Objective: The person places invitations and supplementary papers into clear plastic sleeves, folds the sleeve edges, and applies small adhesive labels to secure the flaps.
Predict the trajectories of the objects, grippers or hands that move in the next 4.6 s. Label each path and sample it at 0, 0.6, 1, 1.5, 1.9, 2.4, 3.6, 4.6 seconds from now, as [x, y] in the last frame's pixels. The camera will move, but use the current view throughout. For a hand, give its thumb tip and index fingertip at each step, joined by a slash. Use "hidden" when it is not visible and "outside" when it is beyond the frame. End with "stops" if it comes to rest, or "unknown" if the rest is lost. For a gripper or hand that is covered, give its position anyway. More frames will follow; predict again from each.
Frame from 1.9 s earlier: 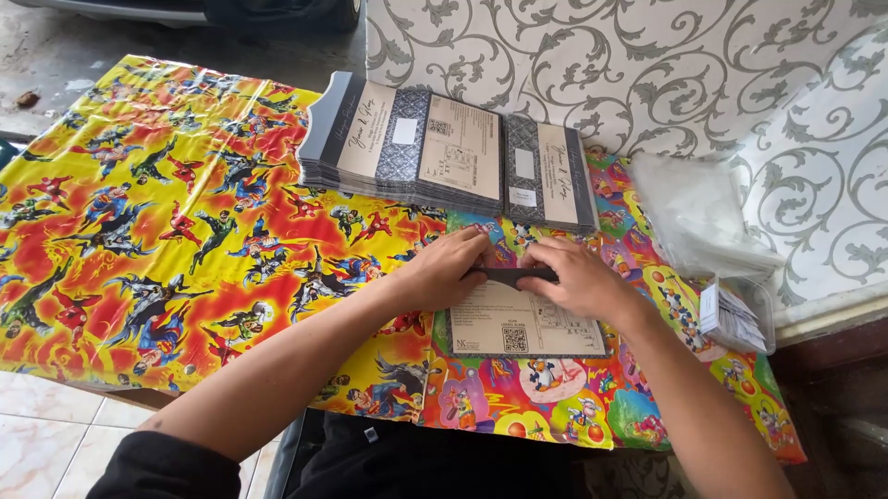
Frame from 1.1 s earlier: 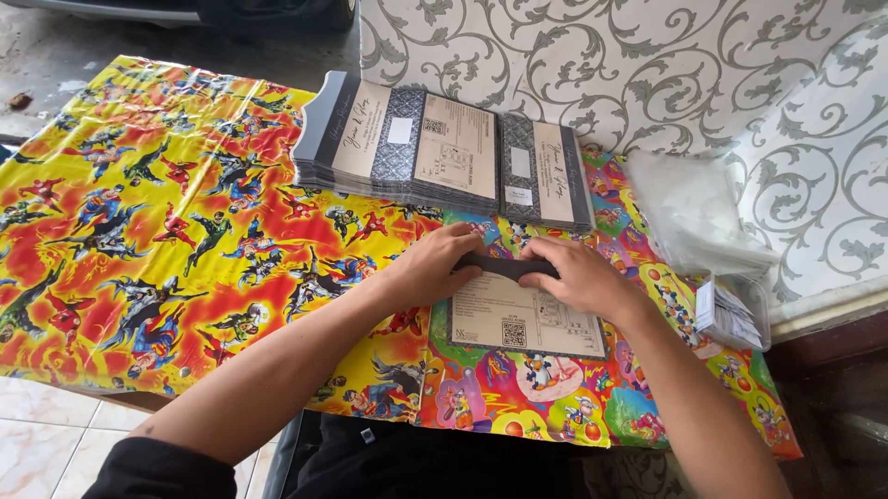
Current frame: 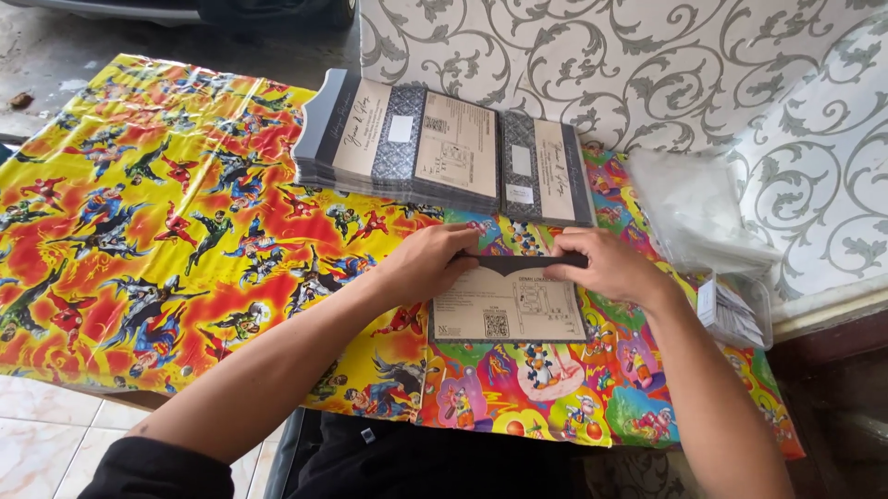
folded beige and navy invitation card: [508, 299] [521, 316] [521, 317] [519, 319] [511, 317] [524, 310] [517, 283] [531, 253]
left hand: [473, 257]/[472, 259] [487, 271]/[487, 271] [489, 274]/[496, 272] [499, 278]/[499, 275] [493, 273]/[494, 275] [485, 262]/[482, 262] [464, 233]/[451, 233] [452, 218]/[454, 214]
right hand: [546, 268]/[560, 273] [515, 274]/[517, 271] [502, 279]/[501, 273] [509, 275]/[509, 274] [538, 274]/[548, 279] [572, 274]/[595, 280] [585, 251]/[580, 251] [625, 202]/[596, 193]

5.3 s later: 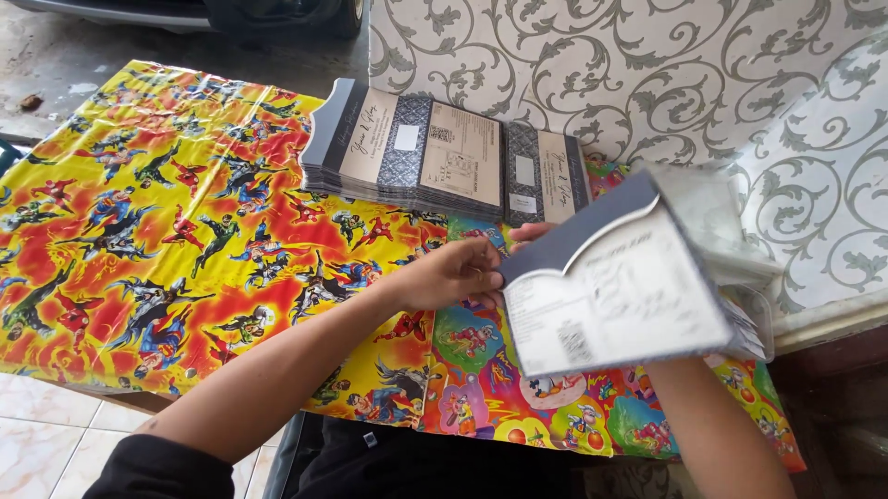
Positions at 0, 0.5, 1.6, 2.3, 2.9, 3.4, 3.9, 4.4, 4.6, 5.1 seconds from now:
folded beige and navy invitation card: [610, 280] [528, 302] [525, 307] stops
left hand: [500, 280]/[502, 277] [477, 235]/[473, 234] [488, 342]/[479, 269] [483, 345]/[475, 269] [476, 346]/[479, 265] [462, 344]/[476, 265] [467, 346]/[473, 276] [463, 346]/[477, 269] stops
right hand: [545, 279]/[523, 254] [552, 270]/[543, 272] [485, 336]/[494, 262] [482, 350]/[484, 256] [566, 373]/[531, 265] [606, 376]/[571, 265] [479, 357]/[475, 260] [581, 362]/[550, 263] [600, 362]/[572, 261] [509, 348]/[507, 258]

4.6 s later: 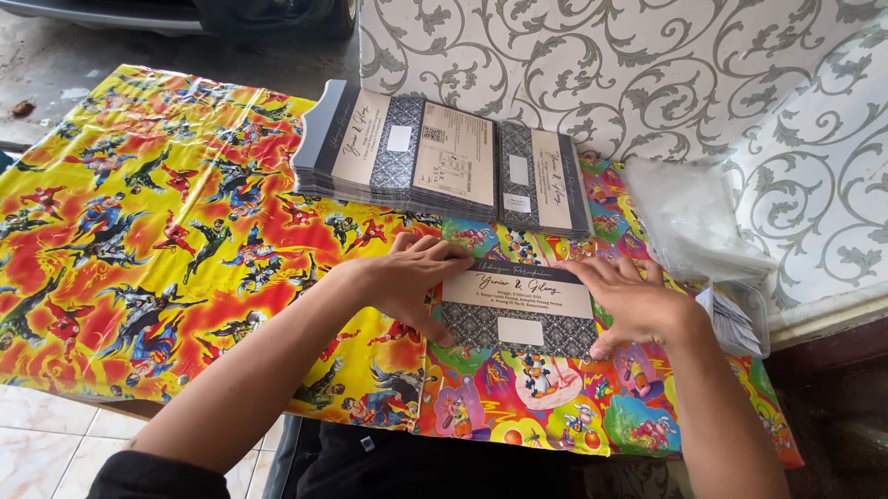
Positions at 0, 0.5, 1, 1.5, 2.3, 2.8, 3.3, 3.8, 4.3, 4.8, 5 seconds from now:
clear plastic sleeve: hidden hidden hidden [687, 215] [514, 273] [501, 221] [504, 225] [516, 228] [518, 236] [506, 227] [503, 231]
left hand: [454, 348]/[473, 266] [455, 345]/[473, 268] [447, 343]/[477, 259] [462, 327]/[476, 259] [471, 250]/[486, 213] [447, 200]/[440, 161] [444, 195]/[438, 163] [440, 193]/[447, 187] [441, 189]/[446, 187] [423, 182]/[430, 180] [424, 184]/[427, 182]
right hand: [597, 360]/[568, 260] [505, 348]/[502, 257] [656, 234]/[678, 204] [708, 213]/[697, 219] [598, 221]/[581, 203] [580, 230]/[581, 192] [608, 220]/[602, 187] [615, 218]/[607, 177] [612, 209]/[627, 179] [606, 203]/[592, 186] [624, 203]/[553, 208]

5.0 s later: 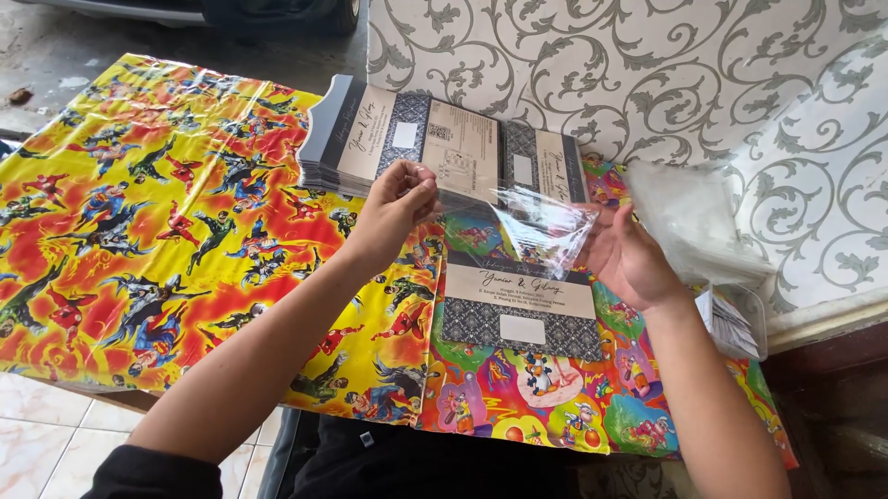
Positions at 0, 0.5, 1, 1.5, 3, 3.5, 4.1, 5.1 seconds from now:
clear plastic sleeve: [508, 230] [502, 242] [503, 236] [498, 225] [492, 217] [493, 216] [492, 212] [445, 274]
left hand: [430, 182]/[433, 179] [434, 187]/[441, 193] [423, 175]/[433, 180] [411, 171]/[420, 176] [412, 169]/[421, 164] [414, 168]/[422, 163] [404, 170]/[413, 164] [452, 209]/[471, 239]
right hand: [628, 205]/[558, 208] [589, 229]/[577, 215] [599, 209]/[595, 196] [596, 220]/[581, 194] [579, 235]/[576, 191] [582, 235]/[585, 192] [583, 233]/[575, 192] [530, 247]/[525, 247]

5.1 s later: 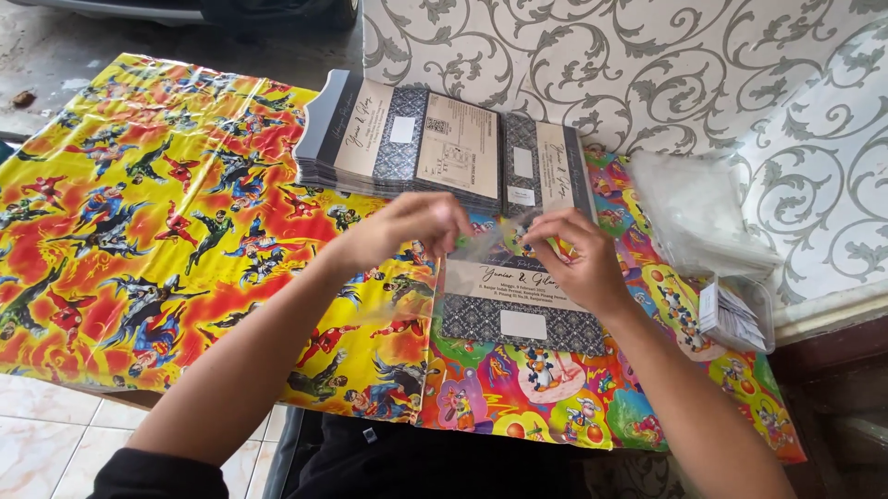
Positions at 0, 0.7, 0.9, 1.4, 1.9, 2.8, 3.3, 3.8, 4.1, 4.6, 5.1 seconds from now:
folded beige and navy invitation card: [522, 302] [522, 302] [522, 302] [576, 313] [589, 276] [582, 317] [583, 327] [571, 331] [574, 313] [569, 308] [566, 304]
clear plastic sleeve: [444, 270] [500, 283] [466, 272] [427, 273] [425, 270] [414, 273] [419, 289] stops
left hand: [449, 204]/[469, 234] [476, 278]/[489, 238] [422, 275]/[446, 225] [448, 295]/[470, 274] [480, 298]/[477, 279] [499, 317]/[490, 281] [489, 336]/[496, 287] [492, 352]/[514, 283] [494, 349]/[510, 277] [499, 359]/[512, 279] [501, 352]/[509, 277]
right hand: [530, 242]/[525, 241] [556, 224]/[552, 223] [536, 240]/[525, 229] [576, 289]/[563, 253] [594, 242]/[568, 221] [570, 264]/[548, 266] [571, 269]/[543, 276] [554, 275]/[530, 280] [562, 261]/[540, 263] [557, 262]/[538, 262] [556, 265]/[536, 259]

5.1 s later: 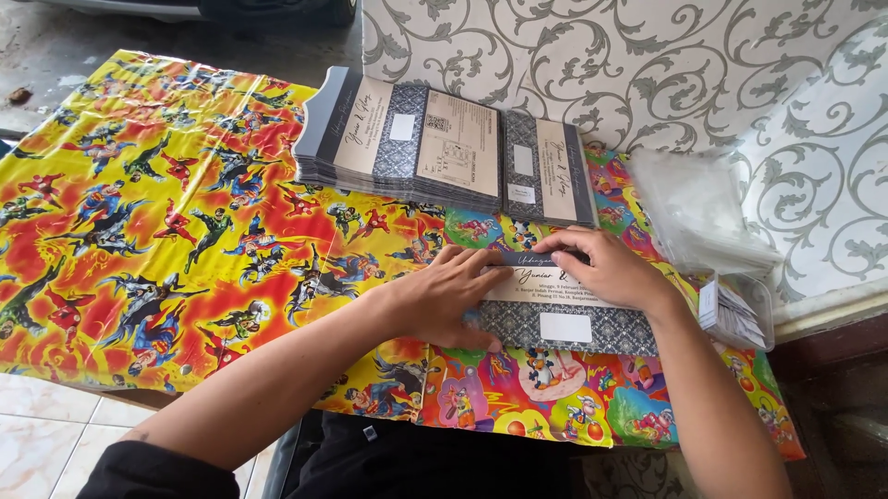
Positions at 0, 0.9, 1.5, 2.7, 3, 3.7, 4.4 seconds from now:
folded beige and navy invitation card: [566, 302] [573, 300] [558, 289] [527, 283] [520, 281] [528, 251] [517, 264]
clear plastic sleeve: [419, 284] [418, 276] [424, 262] [420, 247] [416, 250] [411, 232] [406, 241]
left hand: [502, 350]/[509, 274] [479, 320]/[492, 257] [501, 321]/[519, 249] [493, 306]/[518, 227] [488, 301]/[505, 231] [507, 293]/[512, 209] [493, 259]/[491, 194]
right hand: [556, 262]/[536, 257] [563, 258]/[542, 248] [558, 244]/[540, 230] [547, 253]/[538, 226] [555, 250]/[554, 231] [598, 226]/[588, 224] [587, 228]/[572, 230]

